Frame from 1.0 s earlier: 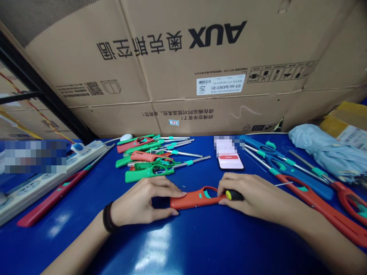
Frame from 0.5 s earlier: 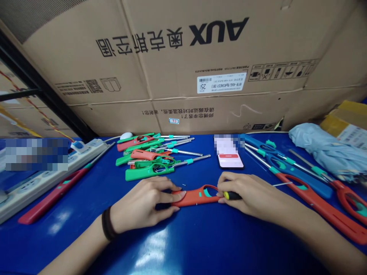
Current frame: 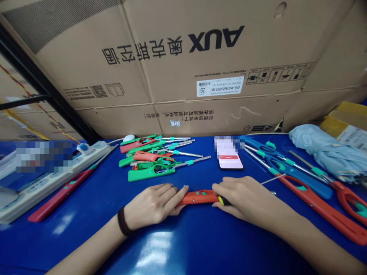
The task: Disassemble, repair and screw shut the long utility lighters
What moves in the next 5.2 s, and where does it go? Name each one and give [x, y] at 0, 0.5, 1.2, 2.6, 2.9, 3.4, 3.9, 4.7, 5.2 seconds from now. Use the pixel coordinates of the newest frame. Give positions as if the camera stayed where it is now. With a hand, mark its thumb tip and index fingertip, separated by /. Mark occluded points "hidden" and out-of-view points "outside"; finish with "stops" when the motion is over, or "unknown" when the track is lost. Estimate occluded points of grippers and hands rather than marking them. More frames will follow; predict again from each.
orange utility lighter: [200, 197] [196, 199] [200, 188] [193, 197] [192, 201] [197, 200] [192, 205] [195, 204] [204, 205]
black and yellow screwdriver: [225, 201] [226, 201] [240, 185] [227, 199] [227, 202] [228, 198] [232, 198] [233, 199] [234, 189]
left hand: [183, 202]/[188, 190] [186, 206]/[183, 196] [186, 199]/[187, 184] [195, 192]/[184, 203] [197, 195]/[184, 207] [195, 205]/[190, 198] [184, 185]/[183, 183] [186, 189]/[185, 184] [182, 175]/[185, 174]
right hand: [219, 201]/[219, 199] [213, 200]/[217, 202] [224, 190]/[222, 187] [213, 195]/[212, 192] [213, 199]/[212, 199] [219, 200]/[220, 200] [223, 204]/[219, 201] [218, 206]/[216, 206] [220, 189]/[216, 190]

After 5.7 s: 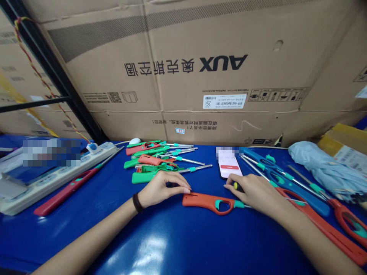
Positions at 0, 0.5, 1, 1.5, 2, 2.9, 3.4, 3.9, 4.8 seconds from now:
black and yellow screwdriver: [239, 186] [237, 189] [238, 184] [237, 184] [237, 185] [206, 169] [203, 174] [195, 176] [209, 178]
left hand: [192, 190]/[191, 192] [192, 195]/[193, 196] [185, 215]/[191, 205] [188, 210]/[196, 196] [189, 210]/[196, 199] [195, 216]/[200, 202] [195, 217]/[200, 204] [195, 215]/[199, 203] [195, 212]/[200, 203]
right hand: [230, 185]/[229, 186] [229, 189]/[228, 190] [227, 183]/[225, 182] [228, 181]/[224, 180] [226, 183]/[223, 183] [201, 156]/[203, 163] [197, 160]/[201, 168] [205, 158]/[183, 174] [194, 180]/[206, 171]

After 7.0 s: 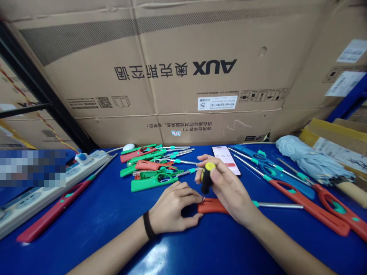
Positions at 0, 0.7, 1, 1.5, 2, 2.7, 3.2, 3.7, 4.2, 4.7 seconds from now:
orange utility lighter: [219, 206] [216, 207] [215, 207] [213, 208] [221, 216] [200, 211] [191, 193] [16, 172] [81, 189] [76, 203]
black and yellow screwdriver: [207, 176] [205, 177] [207, 177] [200, 180] [202, 185] [324, 164] [274, 167] [256, 175] [253, 175] [253, 177]
green lighter shell half: [153, 182] [153, 182] [153, 182] [153, 182] [153, 182] [153, 182] [153, 182] [153, 182] [153, 182] [164, 179]
left hand: [201, 215]/[204, 205] [201, 214]/[204, 204] [201, 214]/[203, 205] [200, 214]/[203, 205] [202, 216]/[203, 209] [183, 214]/[178, 197] [197, 204]/[183, 194] [47, 172]/[39, 186] [101, 184]/[93, 180] [171, 186]/[168, 169]
right hand: [212, 168]/[203, 169] [212, 170]/[195, 171] [214, 167]/[194, 173] [209, 171]/[191, 175] [198, 188]/[203, 182] [312, 159]/[322, 152] [255, 165]/[262, 156] [244, 171]/[248, 167] [241, 173]/[244, 169] [242, 173]/[244, 170]

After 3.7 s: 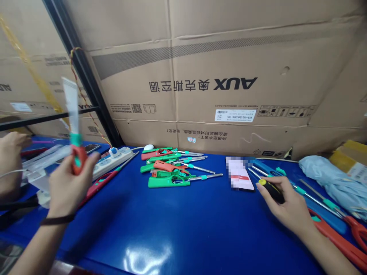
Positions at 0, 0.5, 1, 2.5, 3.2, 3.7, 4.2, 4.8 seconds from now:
orange utility lighter: [78, 155] [112, 176] [107, 187] stops
black and yellow screwdriver: [271, 190] [267, 190] [267, 191] [257, 194] [250, 213] [257, 207] [257, 201] [254, 206]
green lighter shell half: [167, 182] [167, 182] [179, 178] [235, 212] [217, 220] [250, 248] [244, 254] [229, 225]
green lighter shell half with slot: hidden hidden hidden [241, 201] [222, 204] [238, 218] [240, 215] [229, 197]
metal nozzle tube with wired igniter: [206, 176] [206, 176] [206, 176] [263, 217] [271, 230] [277, 241] [275, 241] [269, 234]
clear plastic gas tank: hidden hidden hidden [150, 205] [187, 195] [205, 189] stops
left hand: [98, 158]/[91, 167] [128, 174]/[122, 170] [183, 187]/[183, 171] [234, 221]/[228, 195] [185, 198]/[186, 198] [208, 224]/[204, 209] [227, 261]/[241, 255] [206, 223]/[221, 216]
right hand: [258, 184]/[263, 181] [255, 185]/[259, 183] [255, 185]/[258, 183] [248, 198]/[246, 191] [236, 226]/[234, 211] [240, 212]/[246, 204] [243, 201]/[249, 202] [243, 206]/[244, 205]

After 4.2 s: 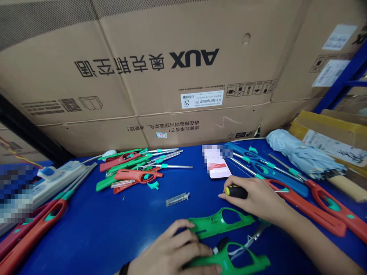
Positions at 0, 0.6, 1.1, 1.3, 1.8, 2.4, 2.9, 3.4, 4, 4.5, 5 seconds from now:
black and yellow screwdriver: [236, 192] [234, 199] [255, 217] [252, 209] [250, 210] [230, 221] [237, 209] [240, 193] [226, 204] [213, 193] [213, 208]
green lighter shell half: [228, 261] [210, 232] [205, 233] [215, 266] [209, 260] stops
green lighter shell half with slot: [218, 223] [205, 202] [206, 202] [206, 202] [206, 202] [206, 202] [206, 202] [212, 203] [199, 228] [200, 222] [191, 219]
metal nozzle tube with wired igniter: [257, 234] [250, 230] [246, 232] [236, 216] [232, 218] [216, 225] [219, 209] [223, 193] [211, 204] [205, 199] [200, 213]
small teal trigger piece: [153, 185] [153, 185] [153, 185] [153, 185] [151, 187] [149, 190] [174, 195] [197, 210] [174, 239] [177, 210] [178, 215]
left hand: outside/[225, 268] [182, 241]/[198, 226] [178, 230]/[194, 216] [188, 255]/[210, 244] [170, 197]/[174, 197] [156, 190]/[152, 188] [174, 198]/[182, 195] [199, 213]/[204, 209] [174, 242]/[189, 235] [183, 214]/[189, 203] [183, 217]/[188, 205]
right hand: [222, 195]/[228, 195] [222, 202]/[224, 200] [251, 242]/[248, 229] [239, 223]/[244, 220] [232, 221]/[237, 222] [221, 233]/[223, 229] [230, 213]/[222, 214] [234, 197]/[228, 196] [211, 210]/[211, 201] [203, 200]/[206, 197] [203, 213]/[204, 212]

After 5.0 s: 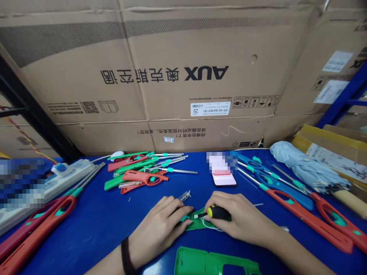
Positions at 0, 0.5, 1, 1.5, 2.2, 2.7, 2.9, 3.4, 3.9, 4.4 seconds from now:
black and yellow screwdriver: [219, 213] [215, 214] [217, 215] [216, 216] [216, 213] [218, 212] [217, 211] [215, 213] [216, 214] [223, 206]
green lighter shell half with slot: [198, 222] [199, 223] [197, 223] [196, 223] [199, 220] [200, 219] [200, 219] [200, 220] [201, 220] [208, 222]
metal nozzle tube with wired igniter: [204, 218] [202, 218] [204, 219] [203, 220] [203, 217] [204, 216] [204, 215] [203, 216] [203, 218] [219, 226]
small teal trigger piece: [184, 218] [186, 218] [180, 216] [182, 215] [187, 220] [188, 222] [187, 221] [188, 223] [192, 234] [193, 237]
left hand: [188, 221]/[194, 210] [190, 224]/[195, 209] [188, 222]/[189, 208] [187, 219]/[190, 207] [190, 226]/[196, 214] [191, 228]/[197, 214] [191, 228]/[196, 216] [192, 231]/[198, 218] [194, 237]/[200, 225] [190, 239]/[201, 225]
right hand: [208, 218]/[210, 217] [209, 219]/[207, 219] [214, 222]/[209, 217] [212, 223]/[207, 217] [210, 220]/[205, 214] [212, 217]/[207, 214] [211, 214]/[205, 211] [209, 218]/[201, 213] [209, 220]/[201, 215] [211, 210]/[207, 205]

